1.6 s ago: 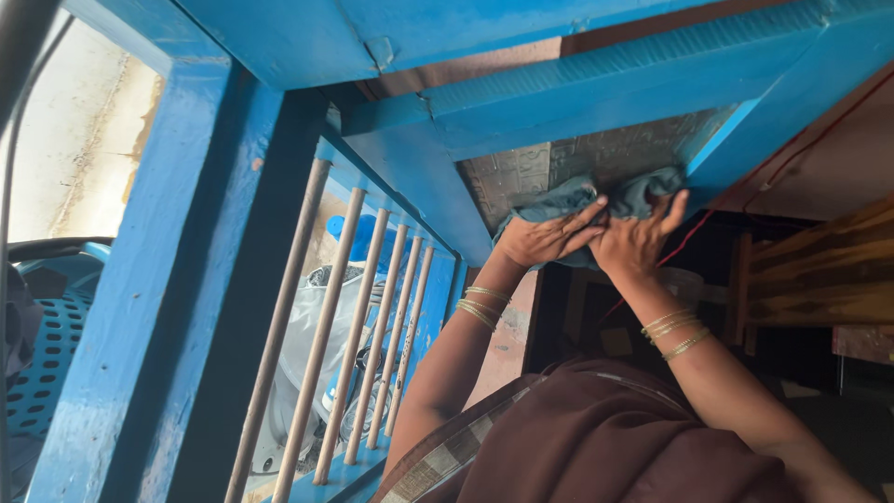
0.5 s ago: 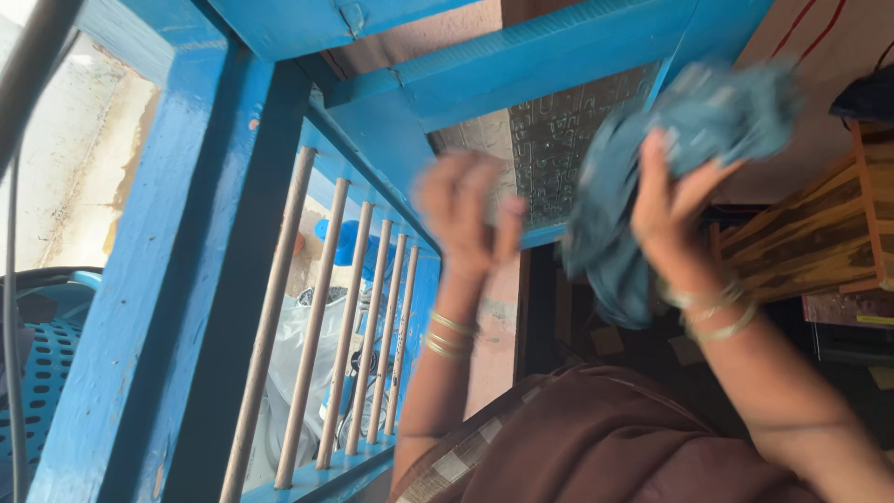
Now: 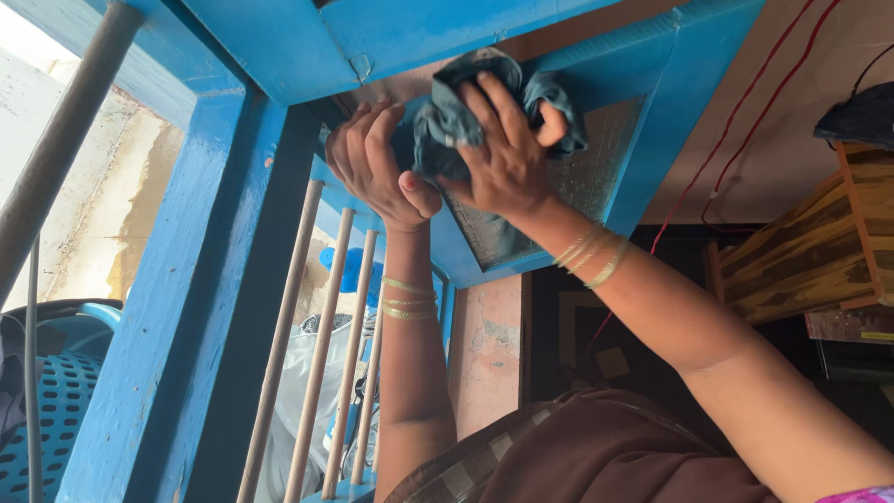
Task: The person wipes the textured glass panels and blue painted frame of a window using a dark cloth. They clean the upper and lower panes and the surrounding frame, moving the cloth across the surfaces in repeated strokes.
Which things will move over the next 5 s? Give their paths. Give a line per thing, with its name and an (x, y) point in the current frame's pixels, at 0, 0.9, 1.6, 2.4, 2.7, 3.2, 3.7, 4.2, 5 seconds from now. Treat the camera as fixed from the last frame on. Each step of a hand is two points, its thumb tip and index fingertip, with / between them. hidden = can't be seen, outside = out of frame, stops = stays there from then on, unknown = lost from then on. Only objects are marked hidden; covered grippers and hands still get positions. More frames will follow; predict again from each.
dark teal cloth: (482, 112) (632, 226) (778, 90) (475, 411) (407, 258) (385, 304) (470, 460) (447, 449) (475, 361)
blue window shutter with textured glass and metal bolt: (552, 175) (543, 173) (624, 167) outside outside outside outside outside outside
left hand: (404, 164)/(399, 107) (416, 110)/(411, 108) (549, 126)/(485, 95) outside outside outside outside outside outside
right hand: (444, 172)/(458, 109) (649, 199)/(655, 193) (827, 23)/(778, 44) (465, 432)/(445, 397) (391, 302)/(400, 260) (365, 334)/(378, 269) (466, 481)/(446, 437) (452, 475)/(435, 420) (472, 371)/(463, 338)

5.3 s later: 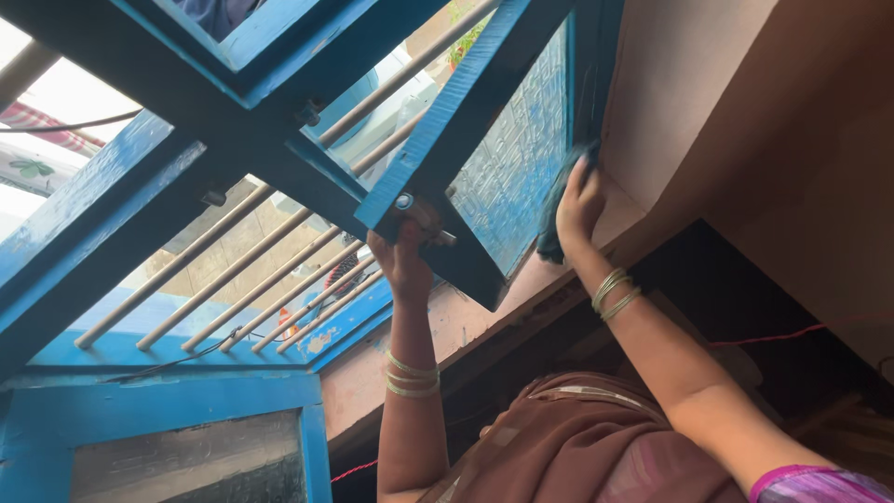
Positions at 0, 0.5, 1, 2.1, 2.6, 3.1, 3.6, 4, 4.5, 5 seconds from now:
dark teal cloth: (562, 203) (581, 90) (594, 67) (565, 45) (559, 151) (530, 95) (556, 133) (577, 150) (574, 163) (569, 167)
blue window shutter with textured glass and metal bolt: (510, 161) (494, 152) (497, 147) (483, 149) (480, 141) (467, 141) (470, 149) (475, 150) (482, 144) (481, 136)
left hand: (407, 223)/(422, 217) (388, 235)/(402, 217) (386, 229)/(384, 209) (373, 239)/(373, 226) (359, 240)/(365, 213) (352, 246)/(367, 229) (363, 247)/(368, 221) (359, 236)/(360, 216) (366, 217)/(361, 193) (362, 203)/(361, 178)
right hand: (578, 153)/(578, 149) (563, 94)/(583, 73) (567, 81)/(566, 74) (549, 57)/(553, 35) (560, 134)/(561, 129) (534, 92)/(525, 86) (529, 121)/(522, 133) (544, 117)/(549, 113) (558, 121)/(565, 114) (561, 112)/(567, 107)

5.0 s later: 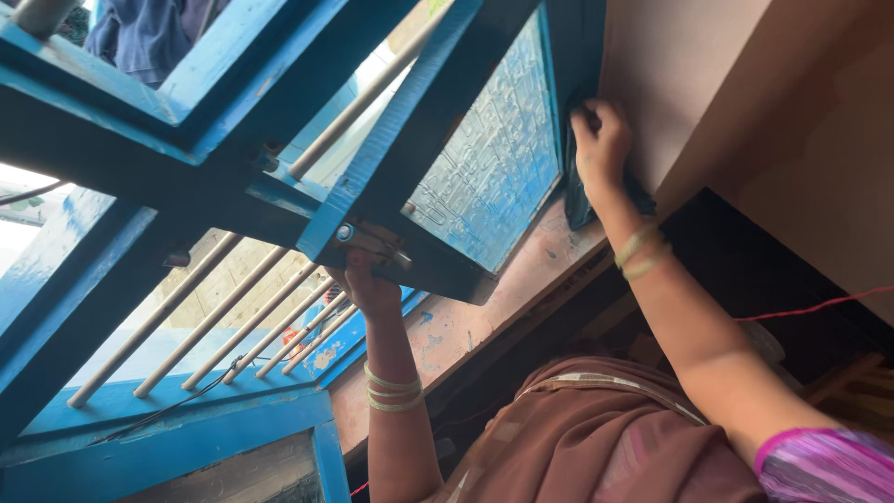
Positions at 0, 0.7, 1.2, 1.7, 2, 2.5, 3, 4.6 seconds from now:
dark teal cloth: (590, 175) (589, 175) (597, 169) (590, 173) (583, 172) (585, 184) (595, 153) (526, 214)
left hand: (352, 250)/(350, 217) (365, 244)/(364, 217) (363, 249)/(363, 221) (348, 244)/(352, 220) (365, 236)/(301, 221) (409, 197)/(303, 211) (414, 177)/(314, 187) (414, 163)/(323, 168)
right hand: (579, 111)/(587, 105) (598, 109)/(603, 105) (609, 108)/(616, 99) (610, 104)/(611, 96) (606, 101)/(609, 92) (611, 120)/(615, 117) (621, 90)/(655, 56) (492, 244)/(479, 240)

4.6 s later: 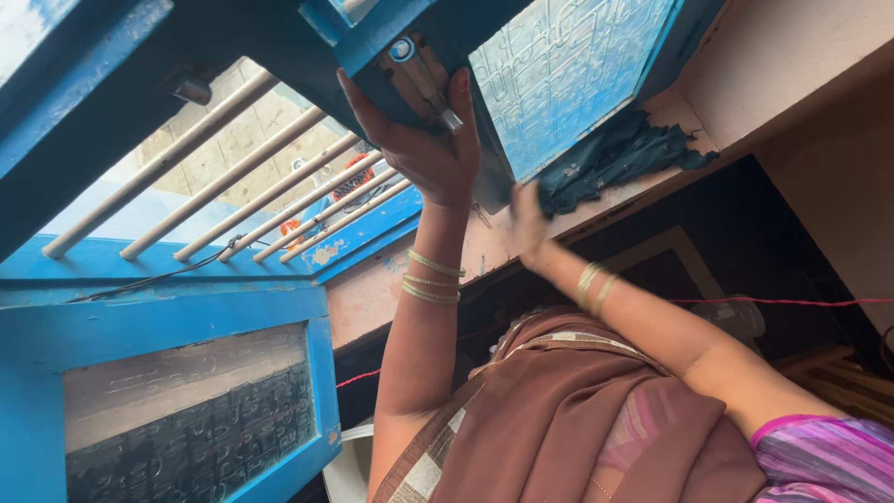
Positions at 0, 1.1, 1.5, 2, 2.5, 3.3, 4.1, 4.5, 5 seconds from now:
dark teal cloth: (615, 156) (624, 149) (658, 2) (652, 16) (665, 18) outside (801, 76) (803, 78) (803, 88)
blue window shutter with textured glass and metal bolt: (566, 70) (543, 66) (538, 25) outside outside (576, 20) (566, 49) (567, 61) (564, 66)
left hand: (466, 80)/(346, 78) (458, 86)/(343, 99) (458, 67)/(345, 82) (455, 58)/(340, 74) (440, 68)/(331, 95) (439, 78)/(321, 88) (426, 83)/(302, 82) (428, 81)/(306, 76) (430, 87)/(309, 77)
right hand: (515, 186)/(498, 181) (582, 106)/(562, 109) outside (616, 16)/(627, 2) outside outside outside outside outside

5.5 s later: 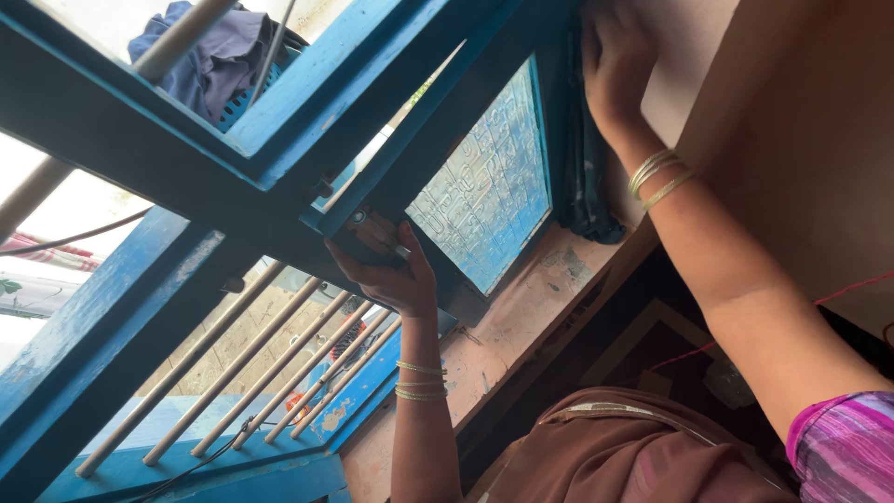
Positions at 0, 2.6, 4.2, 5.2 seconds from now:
dark teal cloth: (584, 154) outside hidden (472, 324)
blue window shutter with textured glass and metal bolt: (485, 184) (498, 157) (544, 261) (496, 240)
left hand: (406, 228)/(326, 245) (499, 259)/(431, 251) (444, 339)/(466, 303) (392, 320)/(430, 284)
right hand: (588, 27)/(589, 24) outside unknown

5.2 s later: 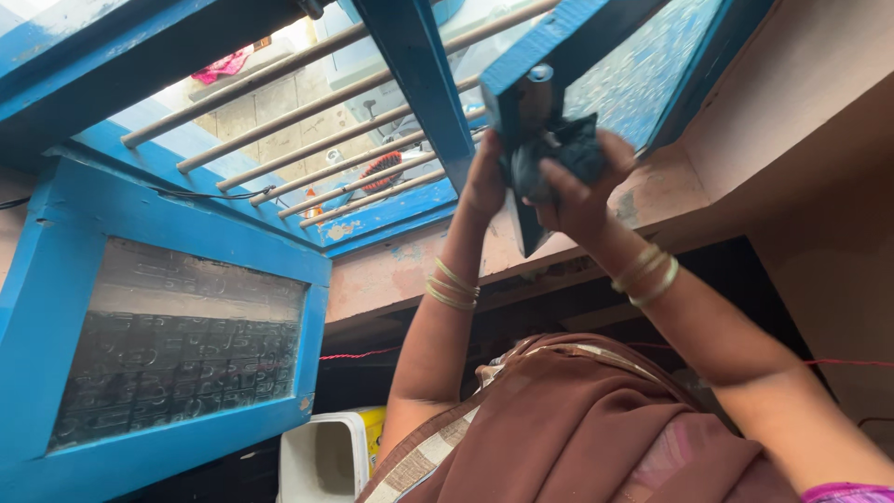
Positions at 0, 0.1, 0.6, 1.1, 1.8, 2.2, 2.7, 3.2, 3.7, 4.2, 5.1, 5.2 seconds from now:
dark teal cloth: (556, 156) (552, 165) (528, 189) (522, 237) (632, 266) (619, 280) (710, 233) (582, 266) (741, 111) (738, 90) (734, 57) (740, 52)
blue window shutter with textured glass and metal bolt: (608, 91) (620, 86) (607, 107) (620, 116) (683, 125) (687, 136) (696, 135) (688, 132) (716, 111) (703, 89) (697, 99) (698, 107)
left hand: (486, 132)/(526, 117) (495, 132)/(532, 117) (488, 116)/(531, 115) (507, 117)/(545, 124) (640, 191)/(663, 158) (663, 200)/(685, 174) (642, 189)/(677, 172) (602, 182)/(657, 159) (638, 199)/(649, 156) (596, 186)/(609, 134) (598, 180)/(610, 124) (602, 187)/(614, 110)
right hand: (535, 193)/(547, 174) (523, 194)/(538, 172) (511, 209)/(518, 196) (532, 243)/(506, 233) (600, 261)/(616, 248) (615, 280)/(624, 269) (660, 237)/(705, 234) (580, 277)/(564, 275) (738, 143)/(732, 110) unknown

